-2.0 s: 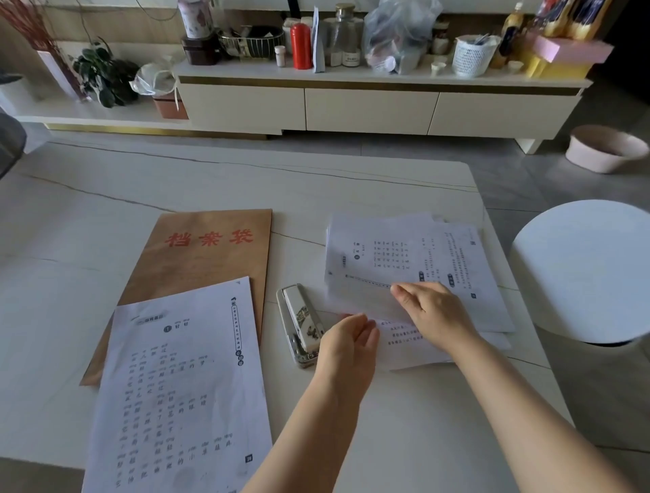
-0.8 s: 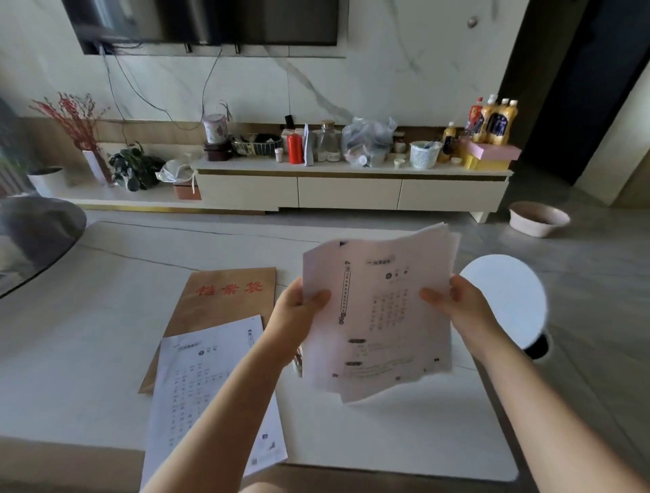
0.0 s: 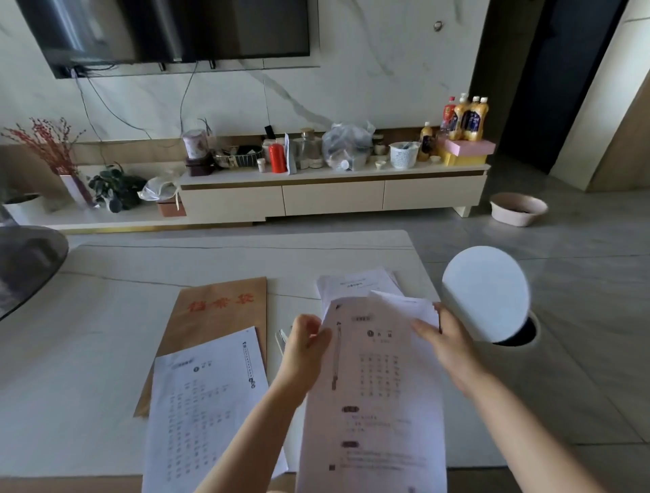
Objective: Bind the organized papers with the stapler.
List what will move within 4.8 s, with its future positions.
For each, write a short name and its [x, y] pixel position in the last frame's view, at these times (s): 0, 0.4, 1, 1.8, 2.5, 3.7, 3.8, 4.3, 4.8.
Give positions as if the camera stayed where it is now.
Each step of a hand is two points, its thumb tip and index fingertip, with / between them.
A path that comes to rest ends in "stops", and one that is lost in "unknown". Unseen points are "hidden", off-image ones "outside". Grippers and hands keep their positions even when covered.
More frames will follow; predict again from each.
white metal stapler: [282, 342] [282, 342] [282, 342] [282, 342] [282, 342] [303, 286] [307, 281] [302, 291] [294, 297]
worksheet stack with short poem: [376, 391] [382, 326] [370, 351] [363, 352] [338, 388] [341, 391] [342, 389] [349, 391] [325, 391]
left hand: [327, 329]/[323, 329] [328, 289]/[321, 289] [331, 333]/[322, 327] [320, 334]/[318, 330] [292, 367]/[295, 367] [301, 363]/[306, 368] [301, 362]/[298, 371] [305, 362]/[310, 366] [308, 331]/[300, 328]
right hand: [408, 311]/[415, 301] [430, 270]/[433, 263] [404, 337]/[404, 320] [390, 332]/[391, 322] [304, 304]/[311, 300] [304, 259]/[316, 262] [308, 255]/[318, 259] [300, 266]/[306, 273] [292, 256]/[304, 278]

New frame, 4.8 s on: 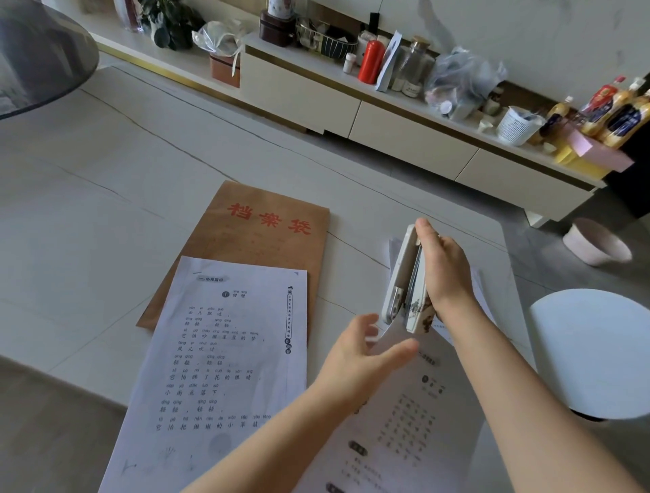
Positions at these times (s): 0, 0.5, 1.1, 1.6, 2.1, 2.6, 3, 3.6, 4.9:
white metal stapler: [409, 280] [394, 279] [401, 274] [440, 309] [376, 333] [350, 345] [353, 337] stops
worksheet stack with short poem: [408, 427] [396, 436] [399, 433] [373, 454] [246, 382] [240, 372] [228, 362] stops
dense text document stack: [477, 300] [477, 300] [477, 300] [477, 300] [477, 300] [477, 300] [477, 300] [493, 340] outside
left hand: [417, 340]/[388, 318] [418, 318]/[368, 329] [428, 317]/[380, 328] [374, 371]/[355, 384] [199, 306]/[194, 318] [203, 288]/[179, 257] [357, 304]/[358, 283] [412, 302]/[407, 302] [504, 367]/[499, 349]
right hand: [422, 217]/[420, 253] [388, 242]/[386, 260] [397, 236]/[395, 254] [449, 270]/[436, 290] [358, 304]/[371, 319] [337, 304]/[358, 316] [472, 356]/[469, 356] [490, 369]/[516, 348] [644, 392]/outside

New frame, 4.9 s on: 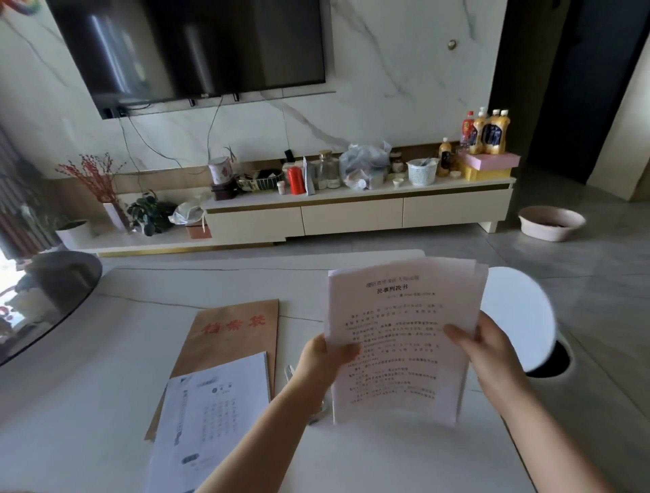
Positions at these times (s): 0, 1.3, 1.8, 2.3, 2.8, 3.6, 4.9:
white metal stapler: [308, 396] [308, 396] [308, 396] [308, 396] [295, 358] [371, 307] [351, 307]
dense text document stack: [401, 341] [399, 348] [343, 428] [290, 444] [270, 431] [334, 413] [321, 420]
left hand: [359, 351]/[357, 342] [358, 352]/[355, 341] [308, 376]/[306, 378] [279, 413]/[284, 414] [282, 417]/[288, 420] [348, 386]/[350, 402] [344, 378]/[347, 393]
right hand: [445, 328]/[442, 310] [439, 362]/[437, 345] [388, 412]/[381, 399] [339, 352]/[344, 343] [289, 357]/[300, 361] [363, 282]/[376, 287] [348, 283]/[356, 286]

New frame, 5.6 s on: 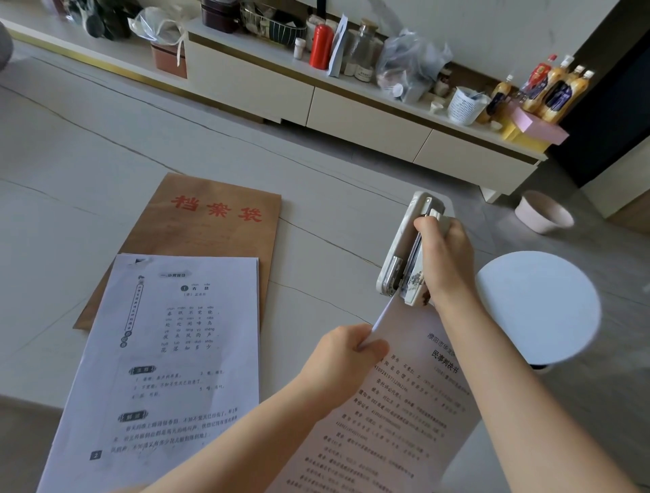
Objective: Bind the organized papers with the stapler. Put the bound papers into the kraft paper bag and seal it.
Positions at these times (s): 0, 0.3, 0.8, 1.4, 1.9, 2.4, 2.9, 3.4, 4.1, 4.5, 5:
white metal stapler: [410, 249] [407, 248] [389, 254] [385, 252] [381, 260] [388, 269] [381, 281] [411, 280] [398, 306] stops
dense text document stack: [384, 412] [383, 412] [359, 421] [353, 422] [348, 430] [350, 408] [357, 412] [341, 391] [319, 381] [282, 350] [187, 360]
left hand: [383, 342]/[375, 357] [379, 339]/[374, 353] [410, 318]/[374, 300] [403, 308]/[369, 304] [394, 306]/[360, 308] [356, 323]/[344, 335] [364, 331]/[367, 323] [329, 284]/[332, 299] [294, 276]/[300, 288] [204, 255]/[221, 270] [82, 347]/[83, 343]
right hand: [419, 219]/[421, 228] [416, 217]/[415, 226] [411, 205]/[402, 229] [399, 199]/[377, 214] [394, 211]/[373, 224] [404, 230]/[390, 254] [382, 248]/[377, 268] [422, 244]/[421, 263] [392, 278]/[407, 275] [335, 323]/[340, 316] [250, 345]/[263, 327]

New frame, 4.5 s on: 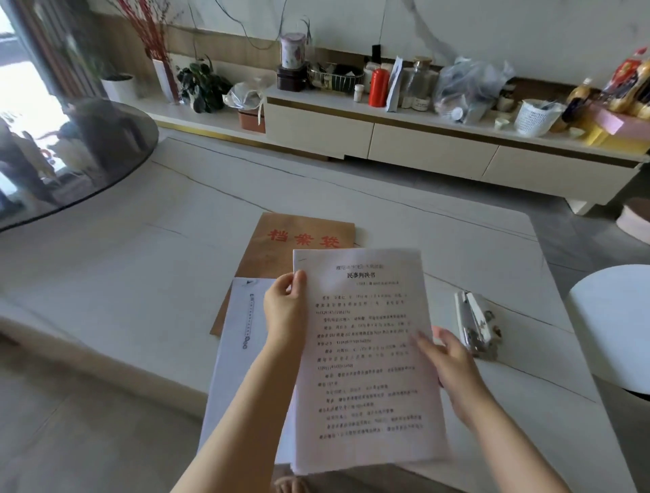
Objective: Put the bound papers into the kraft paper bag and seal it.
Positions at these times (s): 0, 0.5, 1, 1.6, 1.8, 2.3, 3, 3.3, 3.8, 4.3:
kraft paper envelope: [279, 254] [279, 254] [279, 254] [290, 279] [293, 278] [271, 230] [225, 295] [222, 330] [217, 304] [208, 284]
dense text document stack: [366, 356] [286, 363] [288, 368] [419, 298] [408, 297] [384, 299] stops
left hand: [300, 274]/[313, 286] [214, 347]/[216, 344] [242, 331]/[241, 332] [341, 322]/[327, 297] [351, 346]/[327, 293] [248, 226]/[243, 224] [81, 191]/[106, 187] [233, 280]/[235, 265] [273, 330]/[271, 298] [277, 328]/[291, 314]
right hand: [412, 333]/[416, 328] [335, 353]/[345, 338] [336, 363]/[354, 337] [456, 318]/[456, 305] [448, 320]/[455, 309] [389, 342]/[402, 315] [321, 309]/[346, 277] [313, 321]/[314, 327] [315, 328]/[304, 324] [338, 328]/[330, 305]

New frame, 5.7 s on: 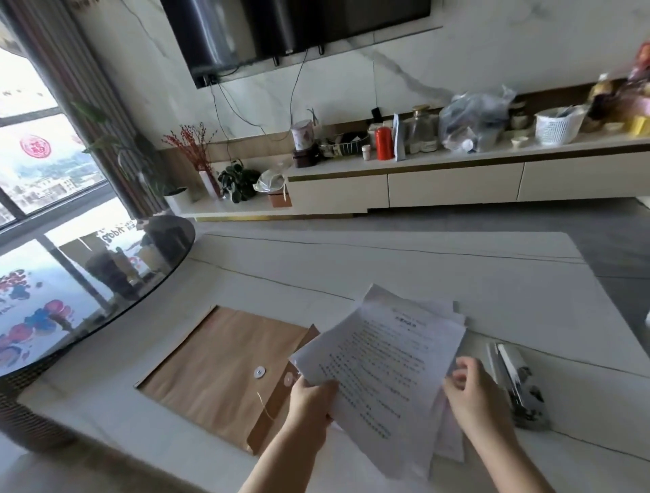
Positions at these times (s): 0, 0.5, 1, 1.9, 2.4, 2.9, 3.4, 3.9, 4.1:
kraft paper envelope: [232, 371] [232, 371] [232, 371] [223, 369] [229, 367] [228, 360] [204, 383] [194, 395] [181, 393]
dense text document stack: [381, 371] [390, 366] [380, 347] [358, 388] [381, 391] [371, 411] [306, 419] [288, 408] [284, 398]
left hand: [336, 390]/[338, 373] [345, 375]/[346, 363] [328, 375]/[324, 366] [301, 447]/[304, 444] [258, 402]/[256, 407] [252, 399]/[253, 408] [244, 408]/[245, 414] [235, 417]/[236, 424] [221, 417]/[221, 424]
right hand: [445, 382]/[453, 368] [411, 297]/[419, 273] [420, 288]/[417, 285] [408, 418]/[416, 392] [436, 410]/[441, 385] [440, 425]/[437, 397] [361, 422]/[350, 414] [344, 403]/[341, 403] [341, 399]/[329, 402]

